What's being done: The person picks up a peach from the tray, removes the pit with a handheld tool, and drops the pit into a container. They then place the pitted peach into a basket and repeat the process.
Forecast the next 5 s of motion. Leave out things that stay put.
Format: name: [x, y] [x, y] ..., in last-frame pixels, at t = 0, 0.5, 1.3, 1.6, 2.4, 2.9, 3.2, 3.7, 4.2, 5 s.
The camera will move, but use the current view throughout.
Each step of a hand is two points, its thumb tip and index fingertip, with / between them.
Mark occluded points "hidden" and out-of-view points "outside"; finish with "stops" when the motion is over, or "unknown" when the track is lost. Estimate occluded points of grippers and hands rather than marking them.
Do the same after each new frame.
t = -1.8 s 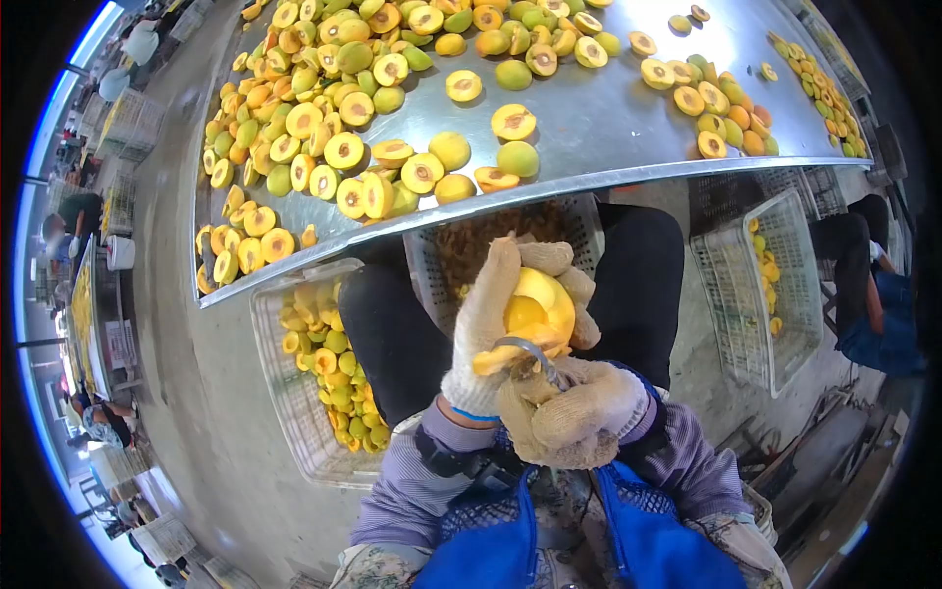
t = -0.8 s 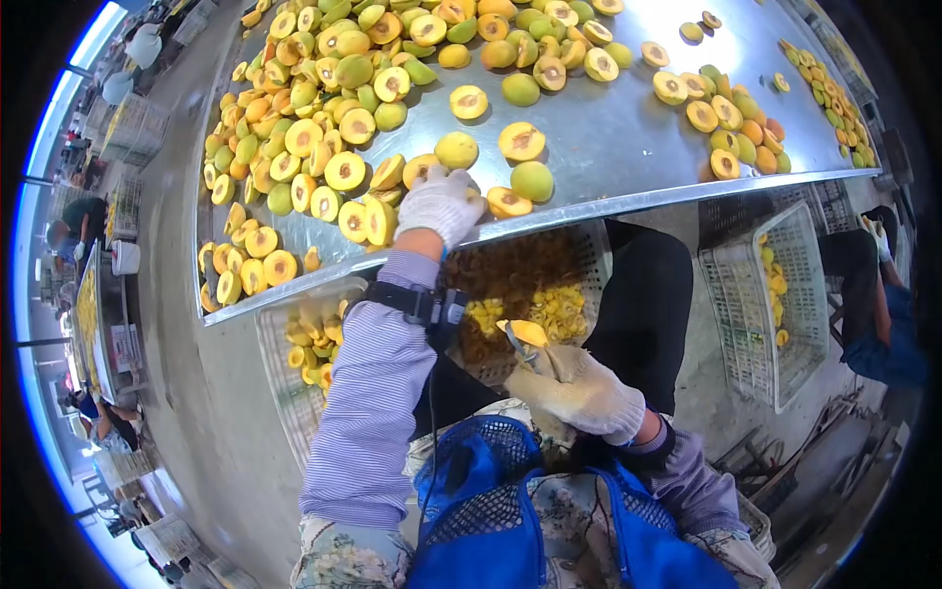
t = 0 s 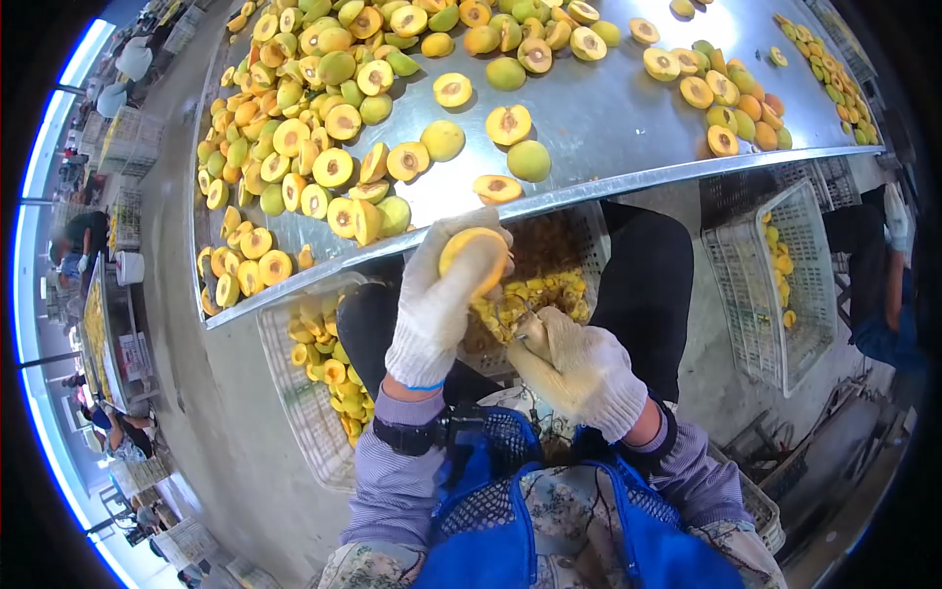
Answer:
metal pitting tool: [521, 333] [516, 337] [521, 358] [541, 335] [531, 349] [530, 357] [533, 363] [550, 363] hidden hidden
yellow-orange peach half: [474, 259] [501, 307] [521, 324] [518, 323] [505, 328] [512, 342] [520, 345] [529, 338] [526, 323] [527, 337]
left hand: [488, 241]/[493, 222] [449, 264]/[518, 248] [511, 297]/[532, 280] [507, 275]/[541, 252] [457, 302]/[519, 267] [462, 307]/[525, 282] [467, 309]/[528, 288] [526, 295]/[556, 278] [537, 330]/[530, 275] [603, 352]/[606, 327]
right hand: [517, 360]/[526, 338] [514, 387]/[522, 357] [517, 397]/[526, 367] [522, 376]/[529, 356] [532, 397]/[534, 358] [534, 404]/[523, 374] [528, 412]/[532, 390] [539, 419]/[550, 429] [537, 390]/[534, 380] [576, 393]/[538, 369]

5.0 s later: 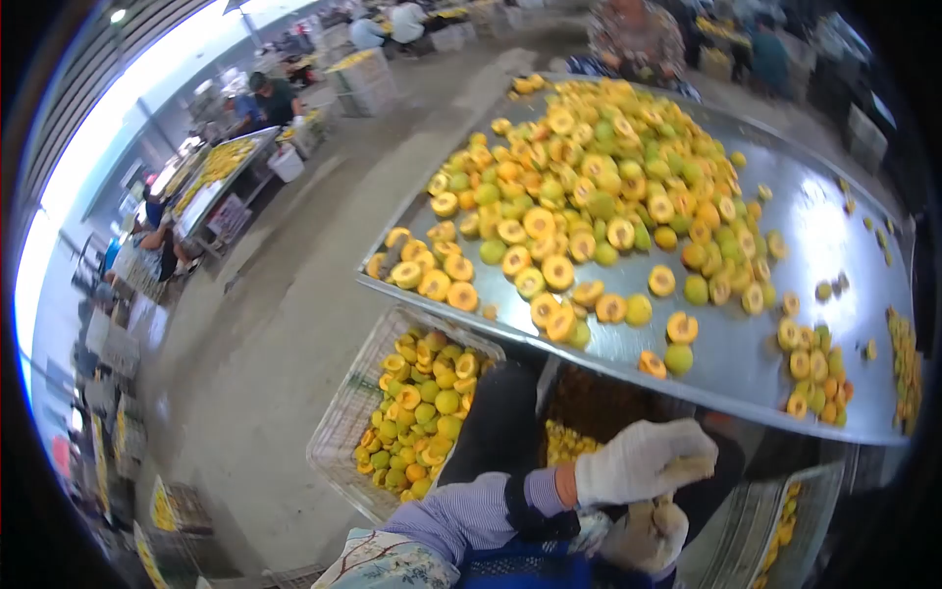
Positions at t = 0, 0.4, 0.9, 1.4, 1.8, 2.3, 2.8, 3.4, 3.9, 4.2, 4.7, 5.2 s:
metal pitting tool: hidden [648, 483] [633, 458] [661, 444] [669, 450] [636, 460] [630, 484] [649, 509] [643, 481] [614, 462] [657, 431] [647, 437]
orange peach half: [652, 364] [652, 364] [652, 364] [668, 354] [663, 428] [646, 437] [668, 456] [649, 472] [585, 409] hidden hidden hidden
yellow peach half with red pit: [611, 308] [611, 308] [611, 308] [611, 308] [611, 308] [611, 308] [611, 308] [611, 308] [611, 308] [611, 308] [644, 348] [654, 412]
left hand: [699, 466]/[703, 457] [663, 409]/[679, 435] [613, 368]/[604, 351] [675, 353]/[664, 339] [673, 402]/[687, 401] [631, 380]/[665, 414] [677, 426]/[686, 440] [683, 463]/[689, 466] [586, 370]/[597, 386] [592, 340]/[592, 320] [656, 347]/[651, 335] [652, 384]/[667, 377]
right hand: [652, 499]/[638, 475] [638, 517]/[625, 527] [616, 486]/[614, 497] [633, 468]/[628, 479] [641, 463]/[638, 472] [619, 484]/[623, 486] [613, 500]/[615, 505] [627, 524]/[614, 538] [624, 518]/[621, 527] [605, 489]/[610, 500] [639, 454]/[637, 470] [632, 454]/[627, 452]

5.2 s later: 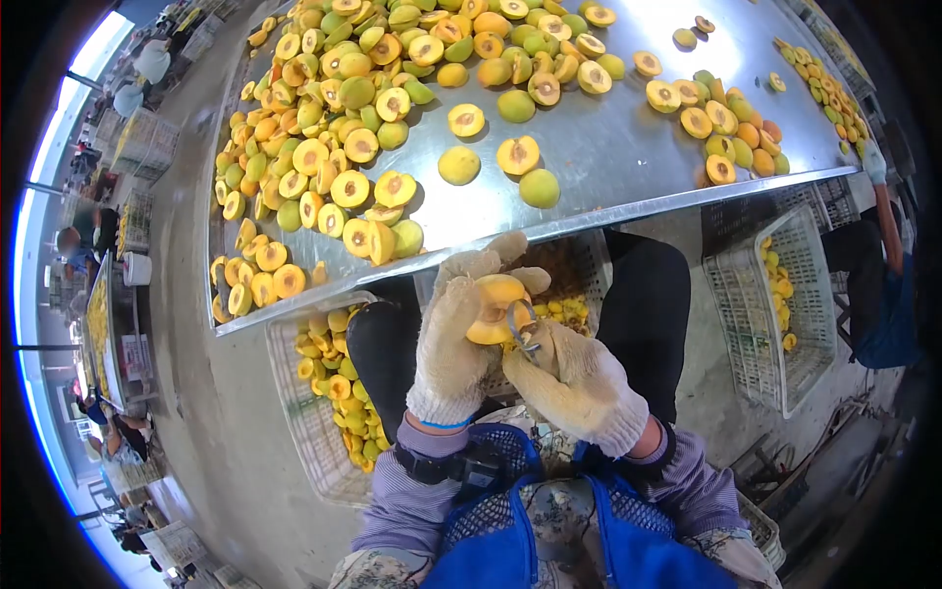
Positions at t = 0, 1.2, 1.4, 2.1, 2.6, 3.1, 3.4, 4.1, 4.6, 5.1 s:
metal pitting tool: [523, 330] [567, 384] [566, 391] [547, 364] [556, 325] [555, 306] [570, 299] [509, 396] [496, 399] [506, 429]
yellow peach half with red pit: [497, 308] [530, 350] [573, 361] hidden hidden hidden hidden hidden hidden hidden
yellow peach half: [465, 121] [465, 121] [465, 121] [465, 121] [476, 155] [489, 196] [500, 267] [429, 374] [474, 400] [499, 414]
left hand: [462, 283]/[494, 248] [581, 345]/[587, 322] [570, 355]/[590, 334] [351, 301]/[342, 288] [486, 124]/[464, 108] [496, 207]/[496, 191] [503, 244]/[515, 209] [417, 347]/[435, 305] [423, 373]/[475, 338] [471, 397]/[510, 370]
right hand: [511, 366]/[510, 359] [548, 423]/[548, 438] [552, 432]/[550, 444] [540, 421]/[551, 427] [547, 360]/[541, 368] [544, 348]/[549, 353] [543, 336]/[543, 347] [494, 431]/[510, 425] [492, 439]/[508, 429] [492, 464]/[494, 456]

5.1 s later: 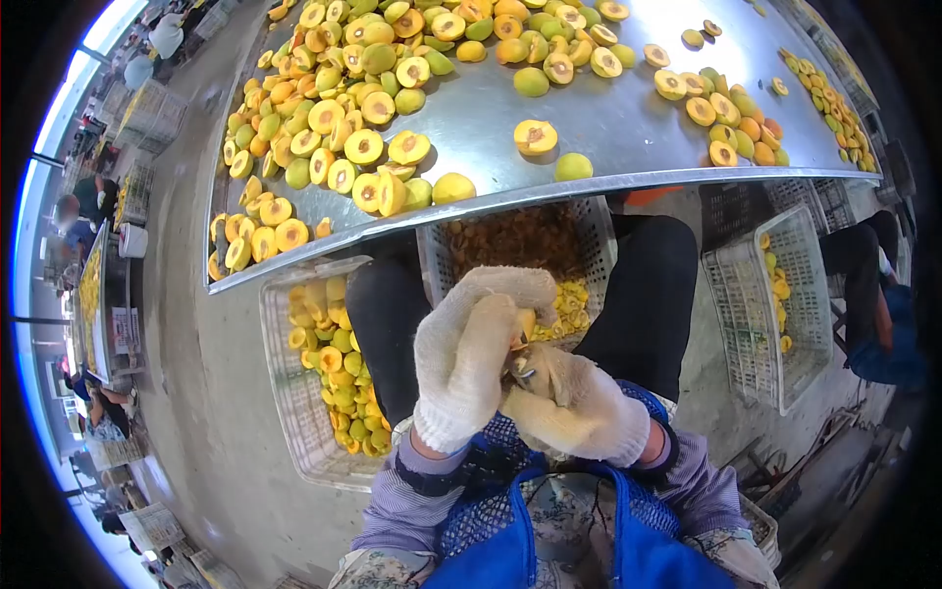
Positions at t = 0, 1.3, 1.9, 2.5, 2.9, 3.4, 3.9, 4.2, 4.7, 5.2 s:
metal pitting tool: [521, 367] [550, 332] [521, 300] [542, 276] [543, 289] [554, 315] [586, 334] [582, 344] [531, 354] [498, 304]
yellow-green peach half: [453, 188] [453, 188] [461, 171] [515, 244] [525, 266] [563, 270] [528, 301] hidden hidden hidden
golden peach half: [390, 194] [390, 194] [390, 194] [390, 194] [390, 194] [390, 194] [390, 194] [390, 194] [390, 194] [417, 185]
left hand: [494, 305]/[531, 290] [361, 247]/[369, 245] [471, 183]/[446, 154] [473, 189]/[527, 196] [486, 216]/[536, 212] [556, 234]/[571, 232] [575, 258]/[599, 244] [589, 270]/[591, 247] [336, 261]/[332, 246] [424, 179]/[412, 172]
right hand: [505, 406]/[507, 399] [539, 398]/[547, 408] [520, 347]/[537, 357] [529, 311]/[542, 314] [537, 326]/[541, 320] [536, 354]/[539, 363] [567, 369]/[567, 399] [559, 358]/[552, 382] [533, 405]/[546, 412] [490, 351]/[499, 359]

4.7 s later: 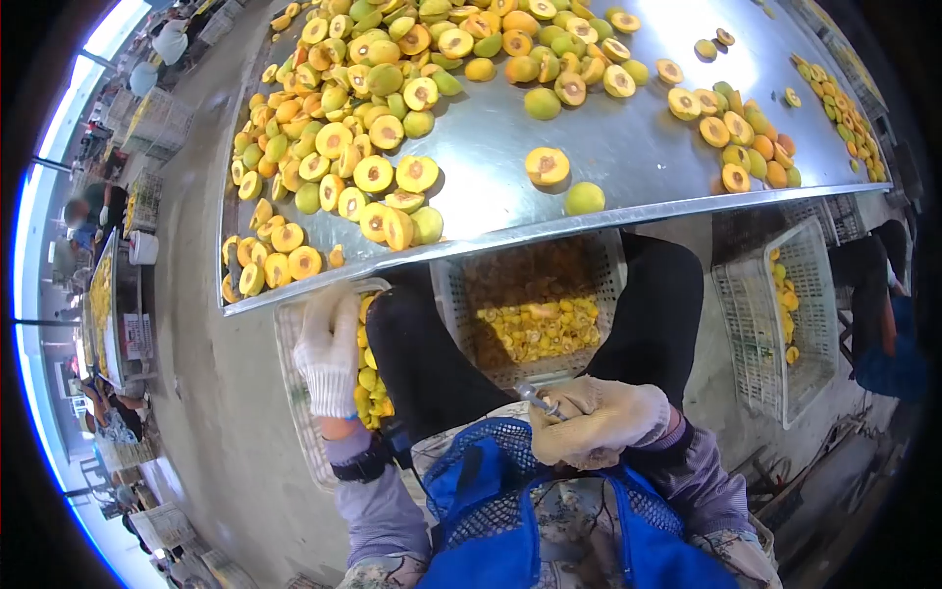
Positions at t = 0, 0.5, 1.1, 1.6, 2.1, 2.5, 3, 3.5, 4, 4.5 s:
metal pitting tool: [539, 403] [508, 356] [524, 331] [538, 347] [550, 365] [561, 347] [577, 367] [566, 389] [529, 387] [534, 342]
golden peach half: [397, 230] [426, 219] [519, 307] [527, 302] [566, 320] [555, 324] [565, 333] [576, 344] hidden hidden
green-skinned peach half: [425, 225] [425, 225] [425, 225] [425, 225] [425, 225] [425, 225] [425, 225] [425, 225] [425, 225] [477, 191]
ragged-edged peach half: [405, 200] [405, 200] [405, 200] [405, 200] [405, 200] [405, 200] [405, 200] [405, 200] [405, 200] [444, 159]
left hand: [351, 304]/[347, 287] [436, 214]/[423, 203] [486, 269]/[532, 266] [506, 312]/[528, 257] [555, 288]/[572, 282] [581, 293]/[585, 287] [570, 305]/[577, 278] [510, 279]/[588, 291] [373, 292]/[363, 276] [484, 201]/[461, 174]
right hand: [538, 452]/[550, 455] [501, 402]/[509, 406] [515, 368]/[521, 362] [525, 378]/[539, 392] [532, 403]/[552, 418] [539, 396]/[550, 421] [553, 415]/[561, 439] [563, 452]/[559, 461] [525, 439]/[542, 446] [523, 389]/[538, 400]

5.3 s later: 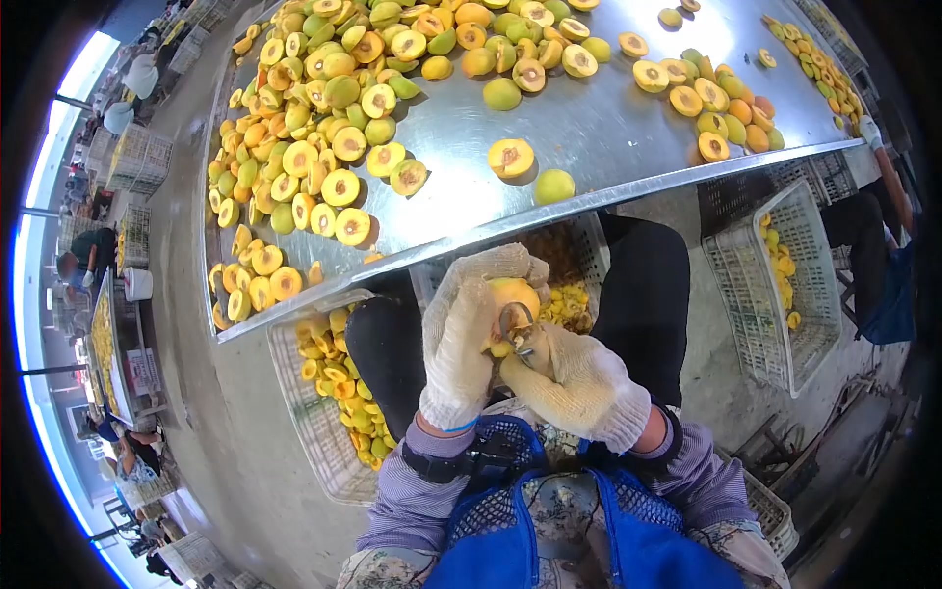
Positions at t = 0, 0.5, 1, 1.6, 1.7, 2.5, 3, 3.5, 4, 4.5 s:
metal pitting tool: [518, 331] [537, 371] [547, 371] [562, 398] [576, 406] [545, 388] [528, 401] [499, 369] [477, 348] [509, 342]
green-skinned peach half: [511, 312] [547, 334] [528, 331] [570, 371] [525, 385] [541, 374] [327, 351] hidden hidden hidden
pale yellow peach half: [386, 159] [386, 159] [386, 159] [386, 159] [386, 159] [386, 159] [386, 159] [386, 159] [386, 159] [405, 171]
left hand: [466, 279]/[514, 256] [533, 304]/[549, 276] [538, 313]/[553, 278] [565, 369]/[587, 327] [576, 376]/[590, 325] [528, 349]/[566, 323] [317, 329]/[324, 314] [325, 189]/[292, 176] [384, 186]/[366, 160] [414, 180]/[393, 158]
right hand: [509, 367]/[516, 363] [518, 412]/[533, 422] [532, 420]/[546, 441] [560, 448]/[545, 453] [557, 437]/[532, 437] [556, 445]/[535, 446] [516, 462]/[532, 465] [486, 419]/[493, 418] [473, 389]/[493, 397] [492, 381]/[487, 379]

